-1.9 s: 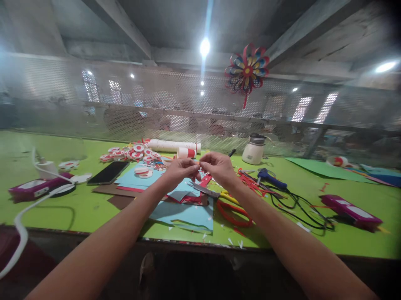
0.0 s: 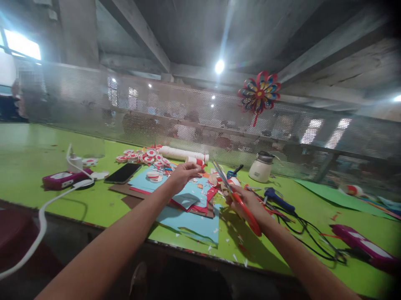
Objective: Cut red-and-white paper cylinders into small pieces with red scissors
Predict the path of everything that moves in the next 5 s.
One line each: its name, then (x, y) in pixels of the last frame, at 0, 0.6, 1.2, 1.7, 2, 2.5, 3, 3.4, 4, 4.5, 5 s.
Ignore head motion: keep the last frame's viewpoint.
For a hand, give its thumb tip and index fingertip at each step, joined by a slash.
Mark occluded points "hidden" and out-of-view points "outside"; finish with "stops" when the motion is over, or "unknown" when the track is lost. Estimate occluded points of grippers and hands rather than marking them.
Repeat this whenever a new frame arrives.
large scissors with red and yellow handles: (233, 193) (227, 200) (227, 200) (230, 199) (232, 206) (237, 221) stops
small red-and-white paper snippet: (202, 169) (205, 170) (204, 171) (205, 173) (202, 171) (210, 181) (210, 184) (211, 184) (202, 180) hidden hidden
left hand: (202, 170)/(202, 172) (204, 173)/(202, 174) (205, 173)/(203, 175) (202, 171)/(201, 172) (202, 171)/(200, 172) (208, 183)/(206, 186) (205, 177)/(208, 188) (207, 178)/(211, 189) (203, 181)/(199, 186) (182, 186)/(180, 190) (186, 186)/(182, 188)
right hand: (230, 203)/(222, 189) (218, 199)/(218, 193) (218, 200)/(215, 199) (222, 199)/(223, 197) (228, 211)/(231, 204) (221, 187)/(220, 190) (213, 185)/(216, 191) (214, 186)/(216, 193) (218, 182)/(217, 189) (218, 187)/(220, 197) (216, 189)/(218, 199)

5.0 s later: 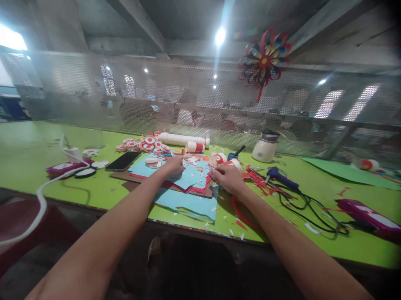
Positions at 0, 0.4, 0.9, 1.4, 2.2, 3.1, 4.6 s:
large scissors with red and yellow handles: (234, 200) (234, 200) (234, 200) (234, 200) (234, 200) (234, 200) (217, 183)
red paper cup piece: hidden hidden hidden hidden hidden (186, 151) (192, 144)
right hand: (212, 170)/(216, 180) (213, 170)/(216, 180) (211, 171)/(216, 181) (210, 172)/(213, 181) (210, 172)/(213, 181) (212, 173)/(215, 179) (210, 186)/(209, 179)

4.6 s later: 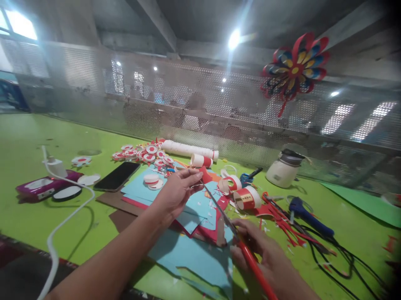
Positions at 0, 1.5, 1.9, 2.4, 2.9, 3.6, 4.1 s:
large scissors with red and yellow handles: (237, 236) (243, 237) (244, 239) (246, 242) stops
red paper cup piece: (205, 175) (209, 184) stops
left hand: (204, 176)/(202, 176) (211, 181)/(212, 184) (212, 181)/(214, 184) (214, 183)/(214, 186) stops
right hand: (230, 248)/(226, 228) (236, 241)/(232, 226) (237, 241)/(232, 225) (237, 244)/(233, 229) stops

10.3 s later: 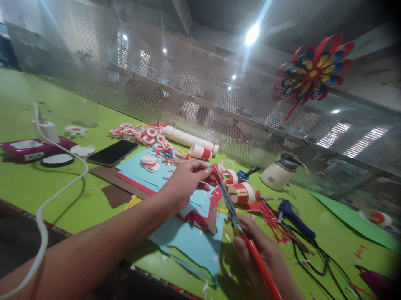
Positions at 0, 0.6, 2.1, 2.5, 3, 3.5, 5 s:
large scissors with red and yellow handles: (242, 233) (242, 235) (245, 230) (243, 226) (238, 226) stops
red paper cup piece: (214, 173) (214, 174) (214, 177) (211, 169) (207, 166) (204, 161) (206, 165)
left hand: (216, 170)/(216, 174) (215, 172)/(215, 176) (215, 174)/(211, 175) (212, 174)/(210, 170) (205, 162)/(206, 164) (206, 159)/(206, 160) (204, 161)/(202, 161)
right hand: (234, 236)/(229, 219) (232, 237)/(229, 221) (235, 231)/(228, 221) (234, 231)/(229, 221) (230, 233)/(229, 223) (227, 236)/(227, 223) (228, 236)/(225, 228)

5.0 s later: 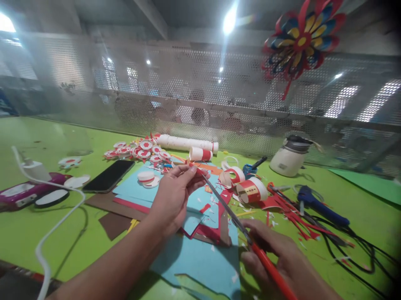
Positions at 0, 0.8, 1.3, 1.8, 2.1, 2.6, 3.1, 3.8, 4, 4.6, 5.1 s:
large scissors with red and yellow handles: (249, 240) (249, 243) (249, 243) (249, 243) (249, 243) (250, 243) (249, 244) (249, 244) (247, 243) (254, 245) (254, 247)
right hand: (241, 254)/(237, 241) (244, 249)/(235, 232) (243, 252)/(236, 230) (242, 250)/(235, 232) (243, 252)/(236, 232) (244, 251)/(237, 231) (243, 252)/(234, 232) (242, 253)/(232, 235) (243, 252)/(232, 233) (250, 256)/(231, 237) (250, 260)/(227, 238)

